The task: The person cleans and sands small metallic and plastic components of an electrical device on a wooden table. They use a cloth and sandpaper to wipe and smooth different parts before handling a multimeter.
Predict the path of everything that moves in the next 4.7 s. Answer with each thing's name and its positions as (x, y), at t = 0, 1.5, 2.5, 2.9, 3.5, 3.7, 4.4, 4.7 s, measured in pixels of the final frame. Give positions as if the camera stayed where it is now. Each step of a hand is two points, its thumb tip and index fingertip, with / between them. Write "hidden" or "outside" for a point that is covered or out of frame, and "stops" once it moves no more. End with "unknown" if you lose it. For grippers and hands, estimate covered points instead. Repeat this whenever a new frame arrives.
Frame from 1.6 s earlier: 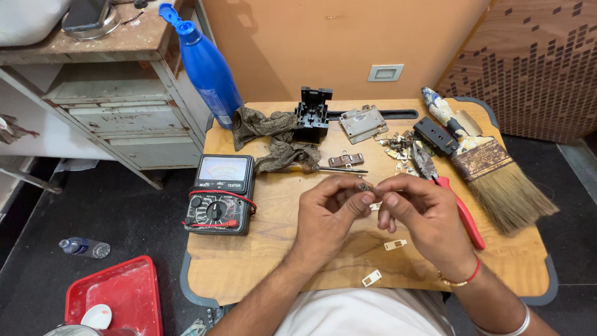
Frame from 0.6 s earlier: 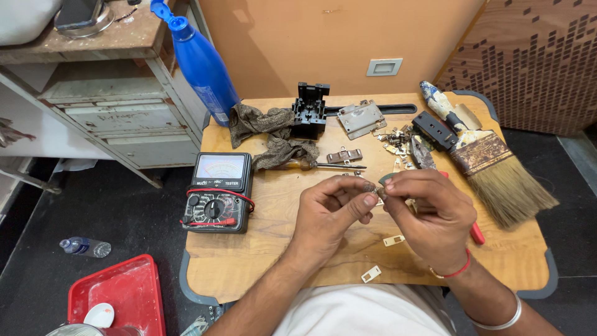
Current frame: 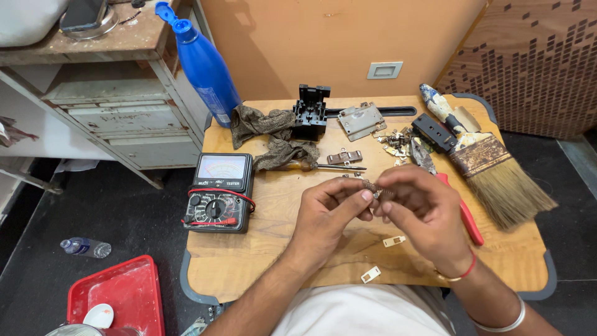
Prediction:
small metal spring: (369, 186) hidden (376, 186) (363, 183) hidden hidden hidden (373, 197)
left hand: (365, 196)/(372, 189) (360, 194)/(365, 186) (337, 202)/(330, 196) (336, 202)/(331, 197) (337, 204)/(331, 199) (337, 204)/(331, 198) (340, 206)/(336, 193) (341, 206)/(339, 190)
right hand: (384, 206)/(382, 184) (397, 189)/(407, 181) (385, 188)/(380, 179) (369, 182)/(363, 177) (380, 194)/(359, 187) (373, 189)/(359, 186) (370, 186)/(360, 179) (384, 200)/(374, 190)

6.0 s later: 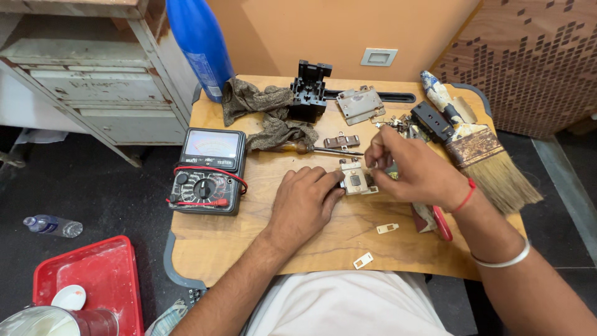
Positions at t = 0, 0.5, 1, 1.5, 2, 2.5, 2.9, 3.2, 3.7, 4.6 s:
small brass contact plate: hidden hidden hidden hidden (367, 188) (388, 175) (403, 167) (413, 161) (408, 159) (398, 156)
black plastic housing: (310, 91) (310, 91) (310, 91) (310, 91) (310, 91) (313, 84) (311, 89) (321, 99) (308, 94) (308, 94)
brown rectangular metal core: (341, 142) (341, 142) (341, 142) (341, 142) (341, 142) (341, 142) (341, 142) (341, 142) (351, 144) (359, 129)
left hand: (342, 193)/(341, 178) (338, 193)/(339, 176) (338, 192)/(339, 175) (341, 189)/(330, 164) (385, 208)/(364, 184) (345, 117)/(294, 80) (315, 121)/(288, 101) (313, 129)/(297, 103) (349, 149)/(346, 140) (369, 126)/(368, 117)
right hand: (377, 172)/(381, 153) (360, 171)/(363, 155) (360, 172)/(359, 156) (375, 165)/(368, 145) (375, 212)/(372, 191) (408, 186)/(399, 158) (410, 180)/(402, 153) (407, 166)/(396, 150) (383, 152)/(384, 137) (406, 153)/(403, 142)

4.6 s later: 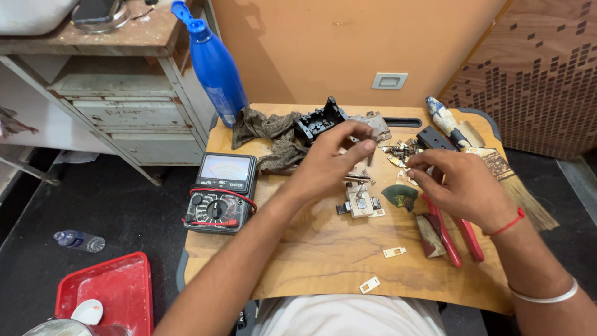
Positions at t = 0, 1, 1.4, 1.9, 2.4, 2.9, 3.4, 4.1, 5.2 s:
brown rectangular metal core: (367, 149) (318, 186) (287, 168) (304, 144) hidden hidden hidden (303, 153) (279, 191)
dirty brown rag: (271, 138) (268, 133) (301, 133) (282, 146) (307, 136) (322, 146) (325, 147) (315, 142) (298, 139)
left hand: (373, 147)/(374, 138) (293, 179)/(313, 171) (266, 160)/(283, 158) (303, 149)/(321, 134) (330, 156)/(308, 131) (323, 162)/(313, 137) (310, 151)/(310, 145) (319, 147)/(305, 126) (282, 172)/(279, 180)
right hand: (411, 173)/(409, 163) (309, 161)/(298, 146) (329, 113)/(320, 109) (299, 116)/(305, 115) (329, 85)/(329, 113) (353, 87)/(349, 116) (335, 86)/(345, 107) (335, 87)/(327, 108) (279, 97)/(284, 78)

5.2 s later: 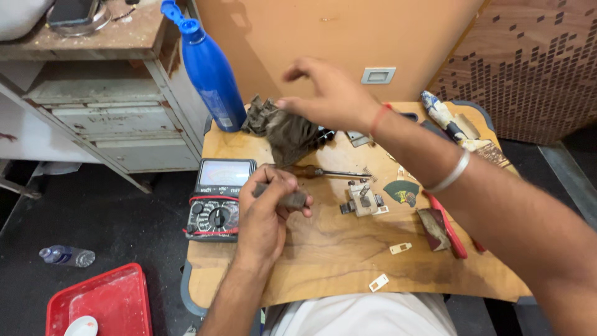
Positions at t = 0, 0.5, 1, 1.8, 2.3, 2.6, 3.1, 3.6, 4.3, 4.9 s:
brown rectangular metal core: (283, 196) (386, 203) (434, 202) (423, 198) (421, 200) (434, 188) (417, 189) (397, 200) (393, 205) (394, 191)
left hand: (287, 178)/(284, 186) (427, 191)/(403, 148) (427, 223)/(370, 159) (261, 240)/(201, 185) (266, 240)/(208, 192) (299, 232)/(242, 181) (426, 209)/(396, 165) (396, 212)/(388, 206) (397, 218)/(396, 208) (389, 196)/(386, 202)
right hand: (279, 100)/(282, 80) (395, 222)/(405, 178) (433, 204)/(441, 175) (419, 203)/(427, 175) (418, 205)/(424, 176) (424, 197)/(437, 166) (419, 204)/(419, 173) (397, 216)/(400, 182) (404, 209)/(400, 192) (400, 217)/(413, 176)

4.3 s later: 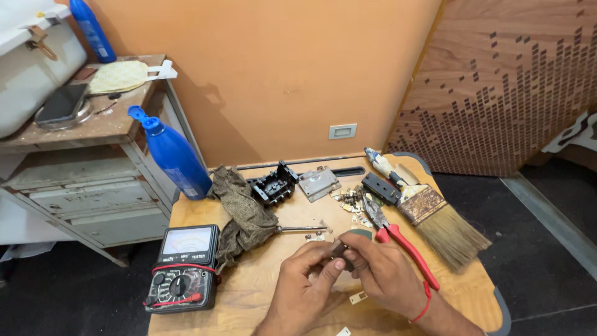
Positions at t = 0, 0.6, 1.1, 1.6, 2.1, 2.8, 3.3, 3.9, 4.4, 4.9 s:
brown rectangular metal core: (339, 254) (336, 240) (337, 261) (299, 261) (234, 252) (248, 228) (251, 224) (257, 219) hidden hidden
dirty brown rag: (242, 216) (242, 216) (242, 216) (242, 216) (219, 194) (239, 203) (209, 205) (273, 193) (258, 199) (266, 211)
left hand: (341, 267)/(342, 256) (333, 246)/(333, 251) (334, 253)/(340, 259) (291, 245)/(293, 256) (222, 234)/(228, 246) (233, 211)/(240, 224) (228, 201)/(245, 193) (242, 209)/(249, 218) (225, 183)/(238, 185) (263, 210)/(270, 198)
right hand: (350, 256)/(344, 240) (341, 265)/(346, 226) (348, 237)/(343, 241) (393, 197)/(393, 196) (252, 222)/(249, 213) (238, 187)/(245, 182) (225, 204)/(216, 193) (276, 139)/(272, 154) (248, 187)/(252, 183) (266, 187)/(264, 196)

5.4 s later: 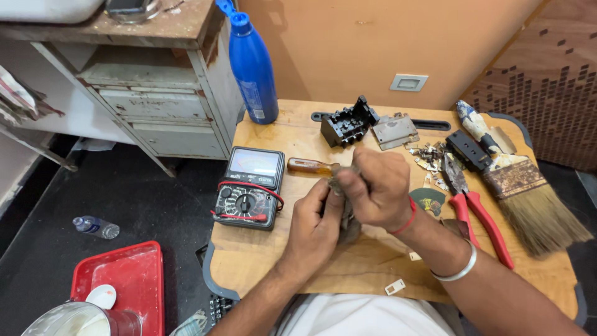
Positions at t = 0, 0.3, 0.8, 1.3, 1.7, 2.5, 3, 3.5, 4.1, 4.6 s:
brown rectangular metal core: hidden (322, 202) (306, 174) (292, 206) (344, 217) (383, 217) hidden hidden hidden hidden
dirty brown rag: (347, 201) (338, 176) (353, 135) (308, 131) stops
green sandpaper piece: (427, 201) (427, 201) (427, 201) (427, 201) (427, 201) (435, 218) (408, 217) (409, 224) (408, 226) (408, 235)
left hand: (342, 189)/(348, 192) (346, 200)/(337, 189) (298, 176)/(311, 163) (300, 194)/(293, 191) (338, 195)/(344, 202) (366, 187)/(399, 198) (391, 193)/(405, 200) (394, 197)/(406, 203) (399, 198)/(405, 207) (401, 201)/(407, 211)
right hand: (339, 174)/(359, 176) (352, 150)/(349, 152) (394, 40)/(384, 54) (373, 99)/(368, 71) (436, 213)/(442, 193) (437, 213)/(439, 191) (425, 189)/(433, 187) (428, 191)/(434, 192) (425, 196)/(431, 197) (425, 200)/(430, 200)

